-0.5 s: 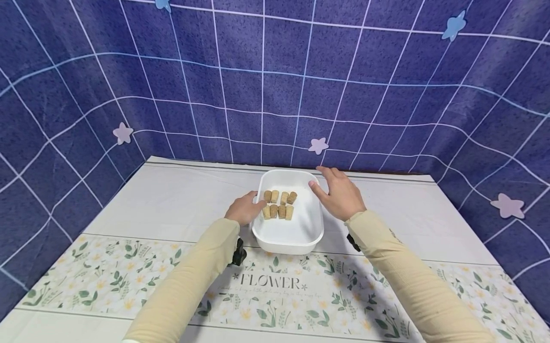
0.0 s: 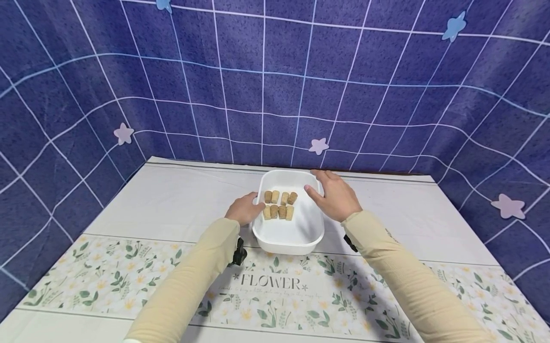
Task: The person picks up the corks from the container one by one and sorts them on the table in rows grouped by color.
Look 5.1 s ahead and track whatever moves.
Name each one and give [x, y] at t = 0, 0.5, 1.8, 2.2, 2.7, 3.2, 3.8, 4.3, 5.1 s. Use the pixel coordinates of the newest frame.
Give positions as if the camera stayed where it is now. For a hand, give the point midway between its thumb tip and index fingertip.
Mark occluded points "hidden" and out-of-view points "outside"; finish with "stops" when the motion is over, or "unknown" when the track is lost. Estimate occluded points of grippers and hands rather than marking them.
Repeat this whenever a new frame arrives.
right hand: [303, 178] [296, 184] [287, 195] [283, 201] [282, 207] [284, 213] stops

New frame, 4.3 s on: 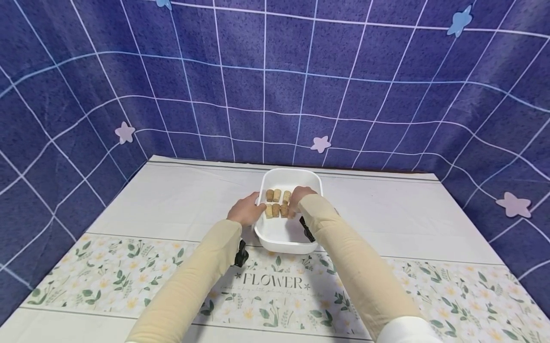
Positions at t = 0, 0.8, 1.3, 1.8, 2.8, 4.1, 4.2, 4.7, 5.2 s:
light tan cork: [290, 212] [290, 211] [290, 210] [296, 203] [309, 189] [341, 200] [339, 202] [334, 207] [334, 207]
right hand: [287, 214] [289, 214] [289, 211] [287, 206] [303, 191] [337, 203] [335, 204] [330, 208] [328, 208]

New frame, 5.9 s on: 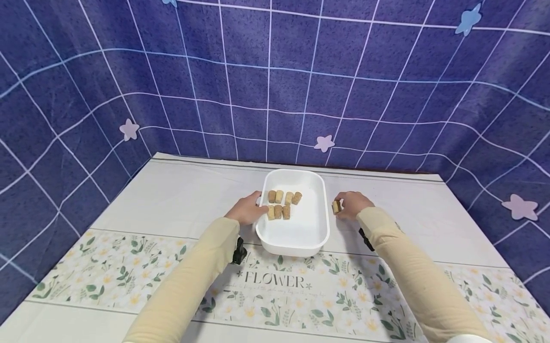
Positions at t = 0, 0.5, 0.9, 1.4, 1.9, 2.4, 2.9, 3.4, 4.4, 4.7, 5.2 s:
right hand: [332, 208] [331, 205] [327, 197] [314, 189] [300, 188] [291, 193] [284, 197] [281, 201] [280, 212] stops

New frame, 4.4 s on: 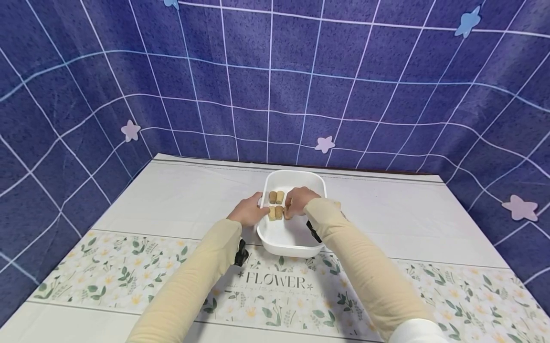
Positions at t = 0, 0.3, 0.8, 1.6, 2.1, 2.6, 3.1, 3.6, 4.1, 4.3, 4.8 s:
dark brown cork: [287, 212] [287, 213] [286, 213] [288, 211] [291, 204] [294, 195] [305, 192] [320, 190] [331, 195] [335, 199] [341, 210]
right hand: [281, 213] [280, 214] [281, 217] [285, 216] [288, 208] [291, 202] [300, 199] [314, 195] [325, 198] [329, 205] [334, 217]

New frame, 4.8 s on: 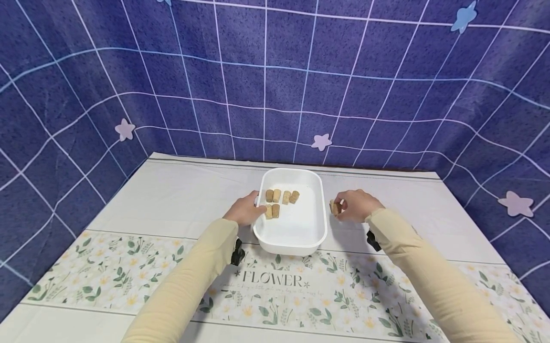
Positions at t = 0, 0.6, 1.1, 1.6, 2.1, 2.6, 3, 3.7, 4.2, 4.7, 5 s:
dark brown cork: [338, 208] [337, 220] [336, 225] stops
right hand: [331, 215] [331, 225] [330, 230] [330, 230] [333, 231] [329, 231] [329, 231] [330, 231] [329, 231] [329, 215] [326, 203]

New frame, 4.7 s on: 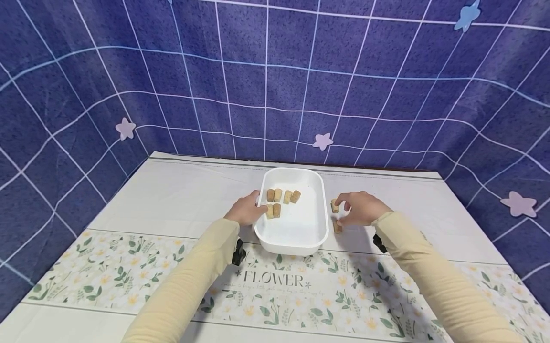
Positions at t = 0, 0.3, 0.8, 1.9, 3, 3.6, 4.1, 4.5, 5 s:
dark brown cork: [277, 211] [277, 211] [277, 211] [277, 211] [277, 211] [277, 209] [279, 208] [281, 203] [284, 197]
right hand: [330, 214] [328, 202] [316, 194] [281, 198] [272, 207] [273, 214] [276, 214] [277, 211] [279, 206]

